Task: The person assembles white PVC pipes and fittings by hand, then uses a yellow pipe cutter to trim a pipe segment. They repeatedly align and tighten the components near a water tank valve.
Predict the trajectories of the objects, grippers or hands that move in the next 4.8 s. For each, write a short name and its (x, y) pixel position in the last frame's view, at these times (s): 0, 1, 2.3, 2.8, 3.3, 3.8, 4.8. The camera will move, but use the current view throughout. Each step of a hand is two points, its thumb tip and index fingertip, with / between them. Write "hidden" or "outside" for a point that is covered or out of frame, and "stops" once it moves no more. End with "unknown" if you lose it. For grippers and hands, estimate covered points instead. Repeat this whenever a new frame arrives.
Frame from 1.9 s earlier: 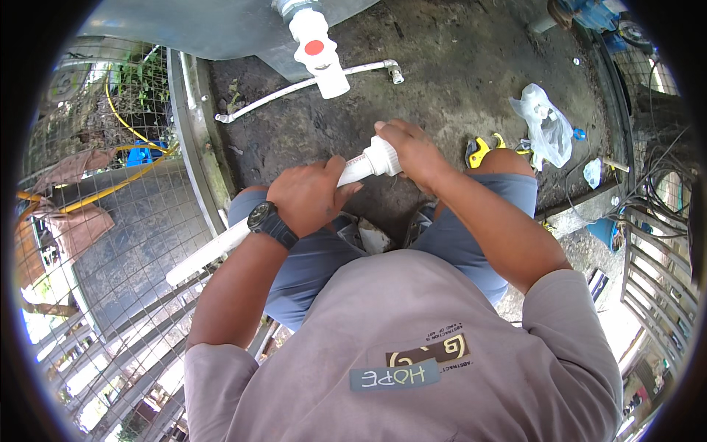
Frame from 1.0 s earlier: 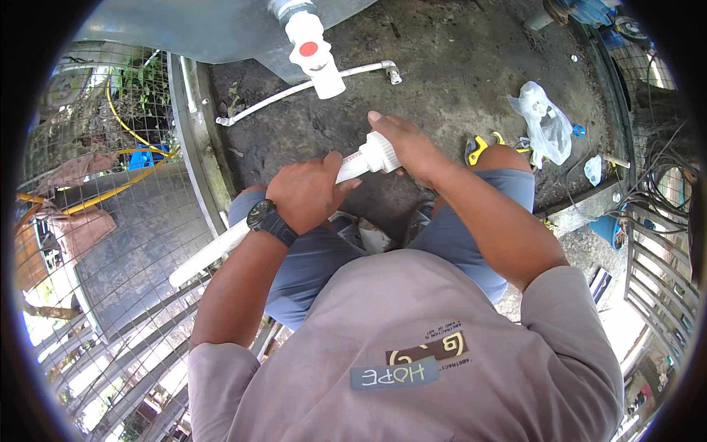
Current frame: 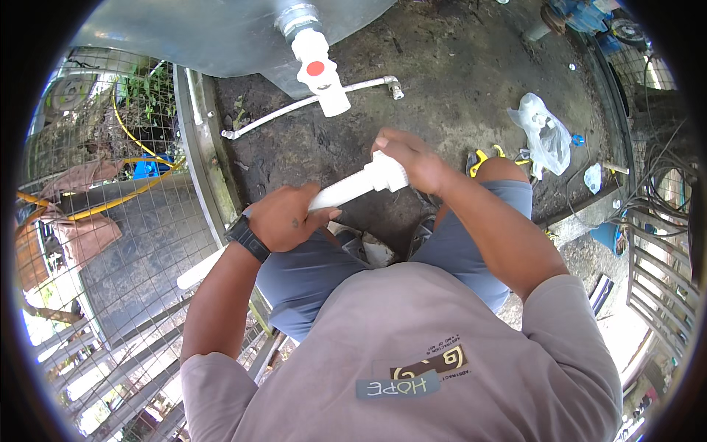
white PVC pipe with union fitting: (296, 211) (301, 207) (307, 210) (301, 207) (311, 208) (307, 209) (312, 204)
left hand: (334, 213)/(314, 205) (324, 217)/(304, 208) (337, 218)/(314, 210) (345, 210)/(317, 207) (338, 185)/(327, 200) (336, 182)/(324, 200) (346, 202)/(318, 207)
right hand: (379, 142)/(383, 160) (370, 134)/(367, 157) (390, 106)/(360, 139) (392, 103)/(362, 136) (393, 103)/(363, 135) stops

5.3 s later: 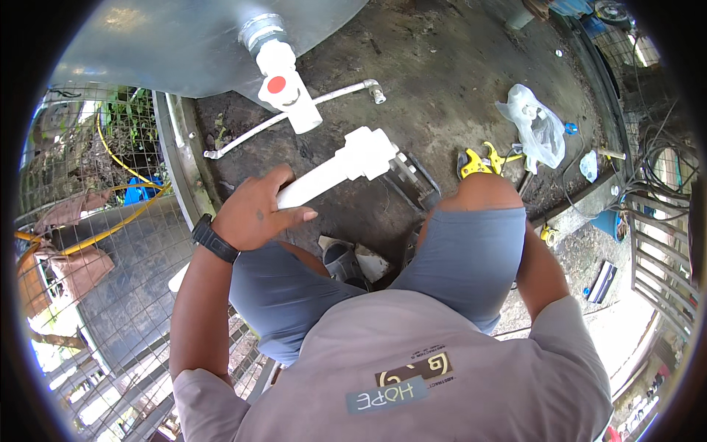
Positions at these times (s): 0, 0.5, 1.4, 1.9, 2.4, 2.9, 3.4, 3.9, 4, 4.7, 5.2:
white PVC pipe with union fitting: (283, 201) (277, 198) (270, 204) (271, 217) (270, 220) (273, 220) (278, 221) (278, 220) (279, 218) (278, 217) (272, 222)
dark pipe welding tool: (413, 180) (418, 176) (452, 98) (460, 96) stops
left hand: (317, 211)/(286, 198) (305, 205)/(281, 199) (308, 200)/(281, 195) (320, 207)/(296, 199) (320, 209)/(298, 202) (314, 212)/(291, 205) (318, 217)/(293, 211) (317, 218)/(290, 210) (317, 218)/(290, 211) stops
right hand: (470, 188)/(472, 179) (454, 193)/(466, 186) (451, 96)/(468, 79) (345, 149)/(352, 148) (340, 154)/(349, 153) (347, 121)/(322, 131) (355, 113)/(331, 151) (358, 108)/(330, 149) (358, 108)/(330, 149) (359, 105)/(329, 149) (357, 111)/(329, 151)

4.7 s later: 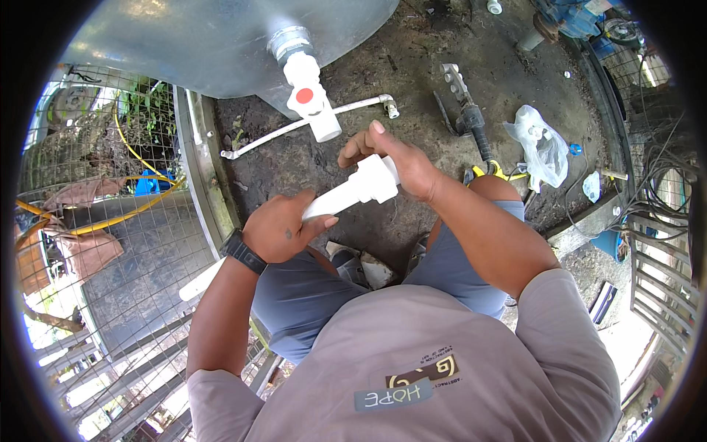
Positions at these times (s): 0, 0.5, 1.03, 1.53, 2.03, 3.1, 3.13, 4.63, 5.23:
white PVC pipe with union fitting: (295, 218) (289, 222) (286, 221) (286, 221) (287, 220) (255, 199) (253, 193) (374, 114) (386, 170)
left hand: (331, 220)/(306, 214) (336, 222)/(309, 213) (335, 218)/(310, 213) (335, 217)/(312, 210) (335, 216)/(311, 210) (353, 224)/(349, 214) (357, 223)/(355, 215) (393, 209)/(400, 190) (368, 180)/(377, 183)
right hand: (375, 121)/(346, 159) (373, 126)/(345, 161) (372, 130)/(346, 160) (371, 127)/(346, 160) (378, 122)/(346, 155) (382, 241)/(378, 215) (381, 246)/(379, 220) (388, 234)/(376, 216) (367, 196)/(362, 203)

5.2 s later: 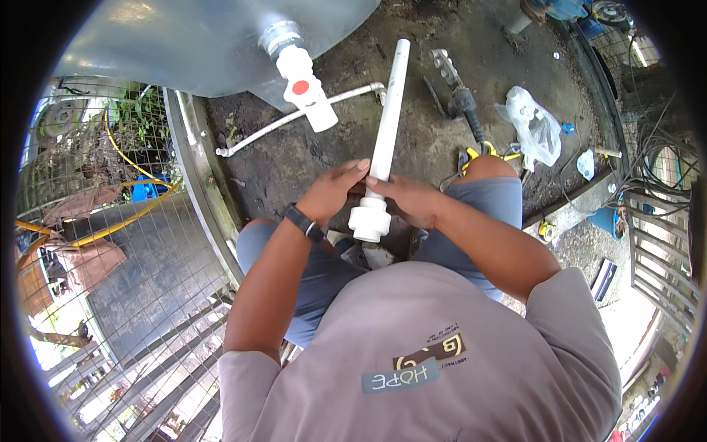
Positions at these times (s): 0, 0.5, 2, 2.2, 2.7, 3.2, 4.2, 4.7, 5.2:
white PVC pipe with union fitting: (383, 155) (421, 93) (302, 220) (309, 224) (303, 201) (295, 189) (293, 205) stops
yellow pipe cutter: (482, 152) (482, 152) (473, 173) (479, 169) (544, 129) (423, 192) (378, 192) stops
left hand: (365, 165)/(375, 168) (421, 167)/(451, 142) (314, 223)/(304, 202) (321, 225)/(314, 198) (323, 195)/(312, 182) (314, 181)/(308, 178) (318, 190)/(319, 159) (318, 188)/(320, 156) (338, 174)/(327, 171)
right hand: (366, 181)/(361, 189) (392, 190)/(392, 160) (494, 161)/(494, 159) (497, 165)/(500, 160) (562, 127)/(551, 118) (433, 226)/(411, 175) (381, 218)/(376, 170) stops

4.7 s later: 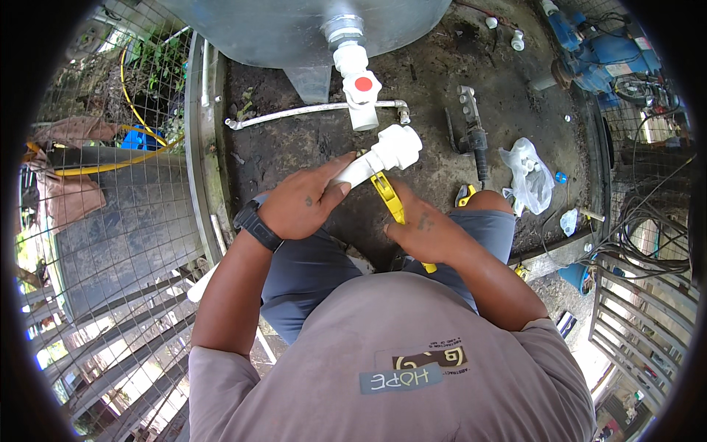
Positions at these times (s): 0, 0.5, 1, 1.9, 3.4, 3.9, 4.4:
yellow pipe cutter: (392, 202) (391, 203) (392, 204) (393, 204) (398, 208) (399, 209) (402, 216)
left hand: (344, 185)/(351, 155) (366, 177)/(352, 171) (371, 176)/(351, 182) (371, 176)/(351, 182) (388, 179)/(364, 168) (390, 179)/(361, 166) (390, 184)/(365, 172)
right hand: (395, 226)/(396, 181) (394, 228)/(395, 184) (393, 228)/(396, 184) (394, 228)/(396, 184) (384, 232)/(396, 192) (403, 261)/(401, 203) (406, 269)/(405, 215)

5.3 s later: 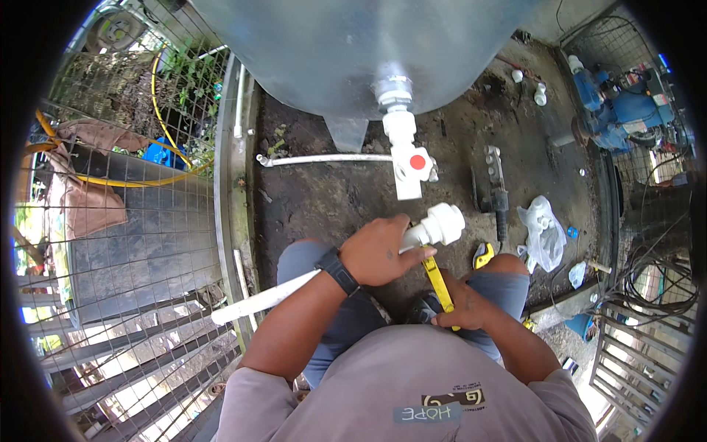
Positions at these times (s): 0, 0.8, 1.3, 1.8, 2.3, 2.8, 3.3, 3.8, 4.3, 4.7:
white PVC pipe with union fitting: (345, 262) (352, 251) (351, 251) (352, 253) (349, 257) (347, 258) (346, 257) (347, 259) (352, 262) (360, 224)
yellow pipe cutter: (439, 284) (424, 272) (424, 270) (422, 272) (420, 271) (419, 270) (420, 268) (421, 270) (421, 271) (437, 263)
left hand: (428, 253)/(403, 231) (423, 246)/(396, 231) (418, 245)/(397, 222) (419, 250)/(397, 223) (402, 262)/(389, 232) (376, 254)/(372, 246) (379, 256)/(376, 246) (385, 257)/(377, 245) (410, 273)/(399, 252) (446, 320)/(437, 279)
right hand: (435, 322)/(433, 272) (423, 317)/(423, 270) (420, 295)/(426, 270) (420, 290)/(423, 259) (421, 293)/(423, 273) (417, 296)/(419, 280) (420, 290)/(419, 265) (419, 290)/(417, 272) (418, 293)/(420, 275) (424, 281)/(424, 273)

